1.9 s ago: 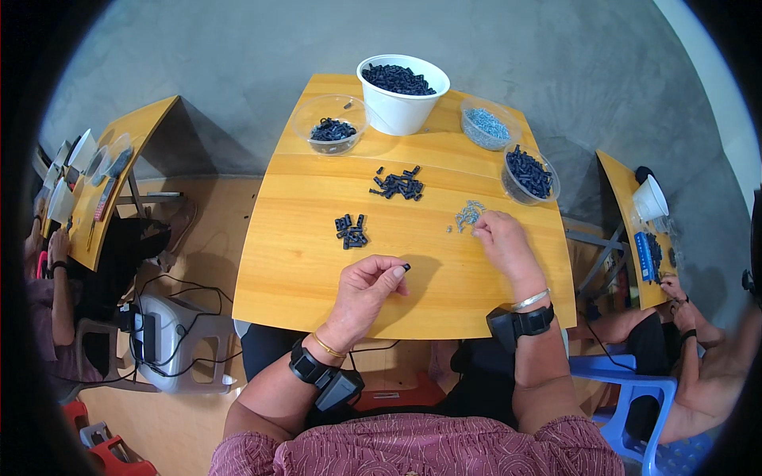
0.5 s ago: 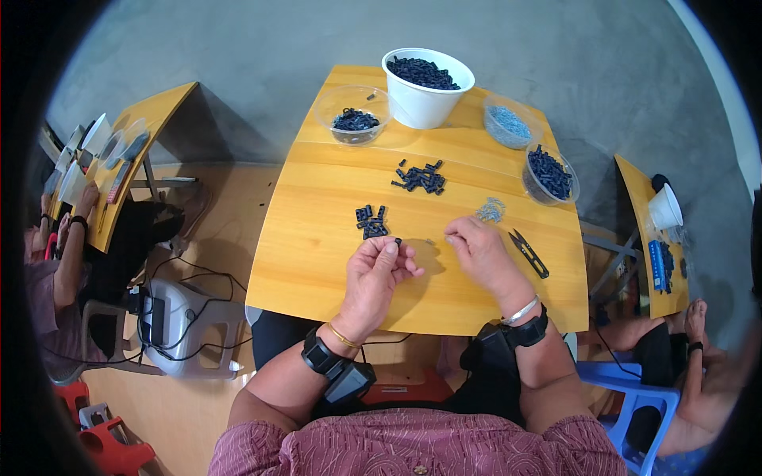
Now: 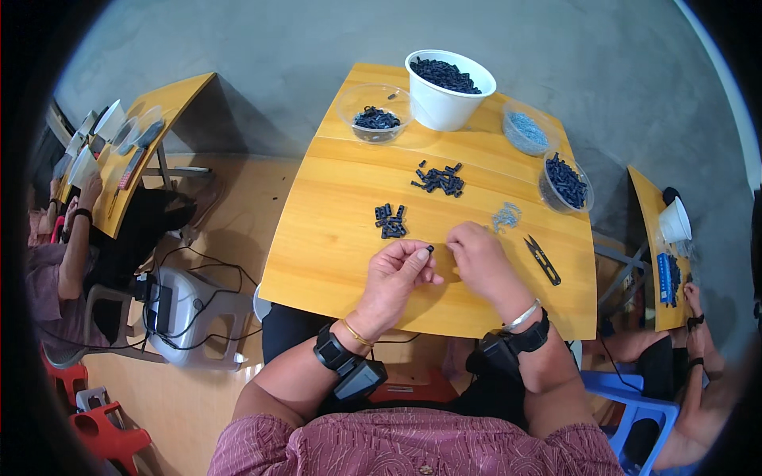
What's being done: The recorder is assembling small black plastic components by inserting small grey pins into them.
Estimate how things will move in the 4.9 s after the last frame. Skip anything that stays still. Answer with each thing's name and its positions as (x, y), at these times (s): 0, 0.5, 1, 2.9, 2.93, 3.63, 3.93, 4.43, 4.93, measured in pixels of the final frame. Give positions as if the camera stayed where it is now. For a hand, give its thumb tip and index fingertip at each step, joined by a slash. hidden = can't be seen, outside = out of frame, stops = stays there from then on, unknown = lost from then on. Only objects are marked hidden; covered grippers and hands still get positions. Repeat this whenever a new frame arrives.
small grey pin: (463, 242) (465, 244) (458, 250) (430, 259) (430, 259) (439, 253) stops
black plastic plunger: hidden hidden hidden hidden hidden hidden hidden (458, 193) (464, 223)
right hand: (452, 250)/(452, 243) (469, 243)/(464, 242) (464, 250)/(459, 246) (438, 261)/(435, 263) (438, 260)/(434, 261) (438, 266)/(439, 239) (459, 214)/(459, 210) (464, 201)/(466, 197) (466, 231)/(465, 229)

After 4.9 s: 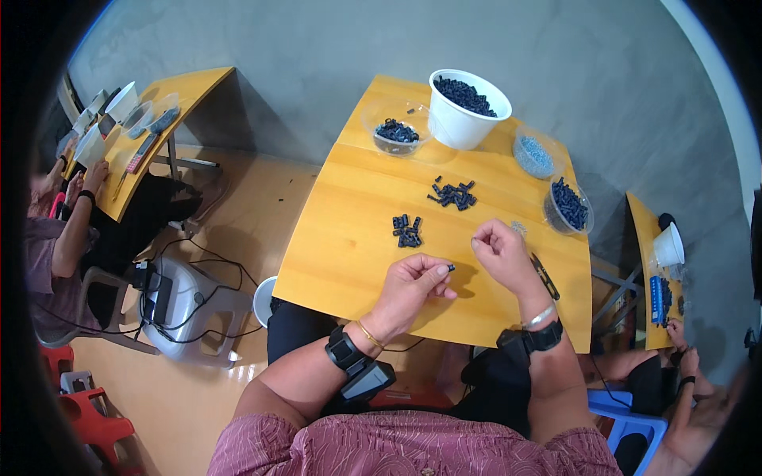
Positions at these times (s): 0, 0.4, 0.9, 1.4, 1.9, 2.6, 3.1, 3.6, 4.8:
black plastic housing: (450, 268) (450, 270) (449, 270) (448, 270) (447, 273) (447, 272) (447, 273) (445, 267) (455, 285)
black plastic plunger: (475, 239) (463, 263) (458, 267) (458, 267) (456, 271) (456, 271) (455, 273) (453, 265) (460, 284)
left hand: (442, 270)/(447, 272) (441, 273)/(448, 270) (441, 273)/(451, 269) (441, 277)/(446, 269) (438, 277)/(442, 272) (437, 274)/(445, 272) (438, 276)/(445, 274) (436, 270)/(441, 269) (450, 293)/(451, 289)
right hand: (476, 247)/(476, 244) (471, 264)/(467, 259) (468, 269)/(465, 265) (467, 270)/(466, 269) (466, 273)/(464, 273) (464, 274)/(462, 273) (463, 276)/(463, 277) (464, 269)/(458, 265) (467, 284)/(465, 281)

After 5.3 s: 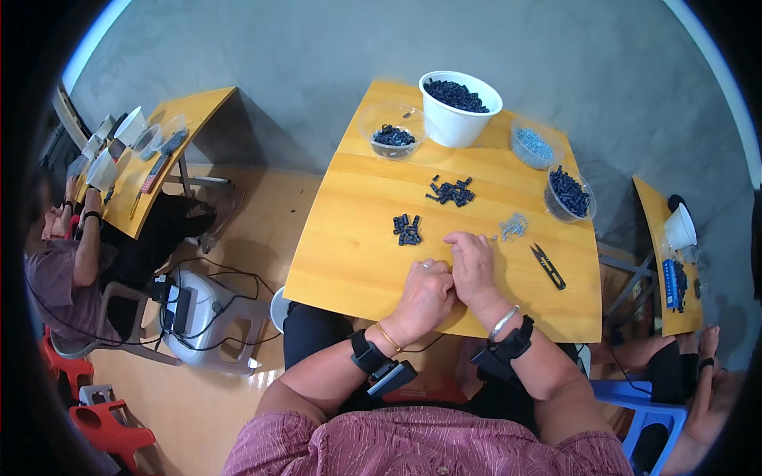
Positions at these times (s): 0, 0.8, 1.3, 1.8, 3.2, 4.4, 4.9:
black plastic housing: hidden hidden (456, 273) (451, 265) (453, 276) (473, 315) hidden
black plastic plunger: hidden hidden (461, 272) (456, 263) (457, 275) (480, 314) hidden
left hand: (452, 292)/(451, 292) (451, 287)/(450, 286) (450, 281)/(450, 278) (449, 274)/(448, 268) (447, 279)/(444, 281) (457, 319)/(459, 321) (414, 292)/(415, 290)
right hand: (457, 247)/(450, 243) (451, 241)/(440, 236) (458, 232)/(449, 226) (469, 236)/(462, 230) (458, 230)/(452, 226) (480, 327)/(482, 317) (588, 201)/(590, 195)

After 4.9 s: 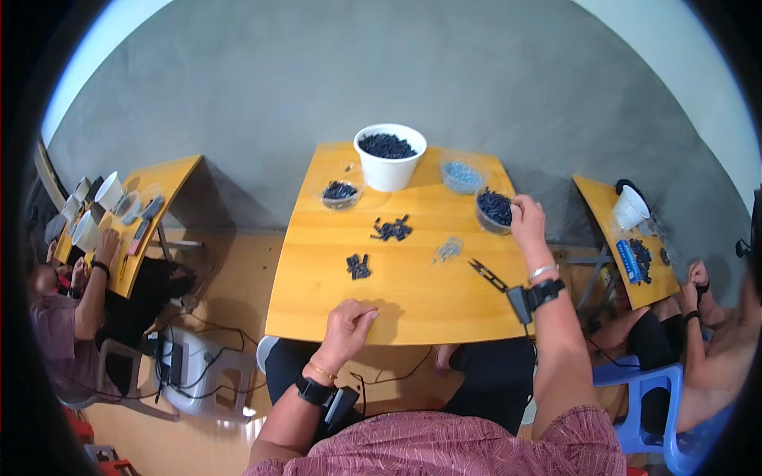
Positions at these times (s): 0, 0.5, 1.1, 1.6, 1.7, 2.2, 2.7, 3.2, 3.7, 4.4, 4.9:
black plastic housing: hidden hidden (406, 253) (405, 269) (403, 274) (380, 308) (379, 307) hidden hidden (376, 307) (377, 304)
small grey pin: hidden hidden hidden hidden hidden hidden hidden (435, 276) (430, 276) (421, 276) (415, 266)
right hand: (512, 210)/(514, 204) (422, 240)/(417, 234) (413, 252)/(405, 244) (409, 275)/(407, 268) (407, 281)/(405, 275) (385, 312)/(382, 307) (439, 261)/(437, 259) (440, 279)/(439, 272) (445, 280)/(442, 278) (433, 284)/(428, 278) (419, 270)/(418, 266)

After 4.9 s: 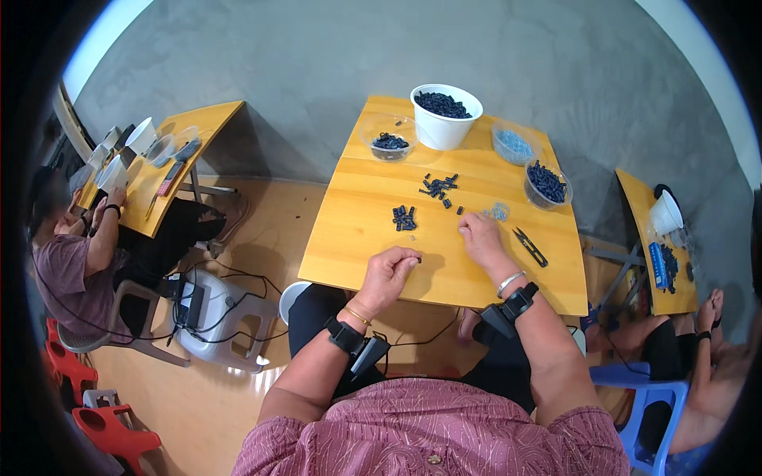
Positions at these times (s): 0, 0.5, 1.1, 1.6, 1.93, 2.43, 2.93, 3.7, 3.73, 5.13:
black plastic housing: (419, 259) (426, 262) (439, 278) stops
small grey pin: (460, 228) (464, 254) (454, 277) (451, 274) (445, 281) (440, 280) (450, 276) (444, 283) (444, 283) hidden
left hand: (412, 263)/(415, 260) (415, 264)/(426, 261) (428, 284)/(437, 277) (429, 285)/(435, 278) (430, 286)/(438, 279) (432, 286)/(436, 273) (432, 289)/(436, 278) stops
right hand: (463, 233)/(463, 229) (464, 256)/(464, 254) (455, 277)/(454, 276) (454, 275)/(455, 274) (451, 281)/(452, 280) (446, 282)/(447, 283) (452, 278)/(451, 276) (449, 283)/(447, 283) (449, 284)/(446, 284) (444, 311)/(437, 262)

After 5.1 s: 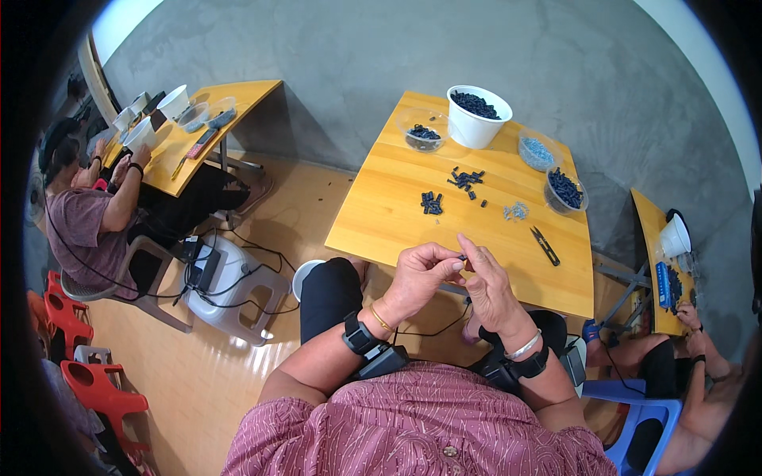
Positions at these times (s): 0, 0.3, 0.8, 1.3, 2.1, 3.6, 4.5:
black plastic housing: (462, 257) (451, 256) (435, 255) (417, 246) (417, 239) (461, 258) (461, 262)
black plastic plunger: hidden hidden hidden hidden (469, 191) (473, 258) (469, 262)
left hand: (456, 265)/(459, 260) (458, 268)/(459, 264) (431, 260)/(435, 257) (411, 250)/(418, 247) (413, 244)/(417, 240) (452, 263)/(459, 256) (452, 267)/(460, 261)
right hand: (468, 282)/(463, 240) (459, 288)/(461, 243) (463, 249)/(459, 238) (496, 205)/(497, 204) (476, 197)/(473, 195) (478, 261)/(480, 257) (474, 265)/(476, 262)

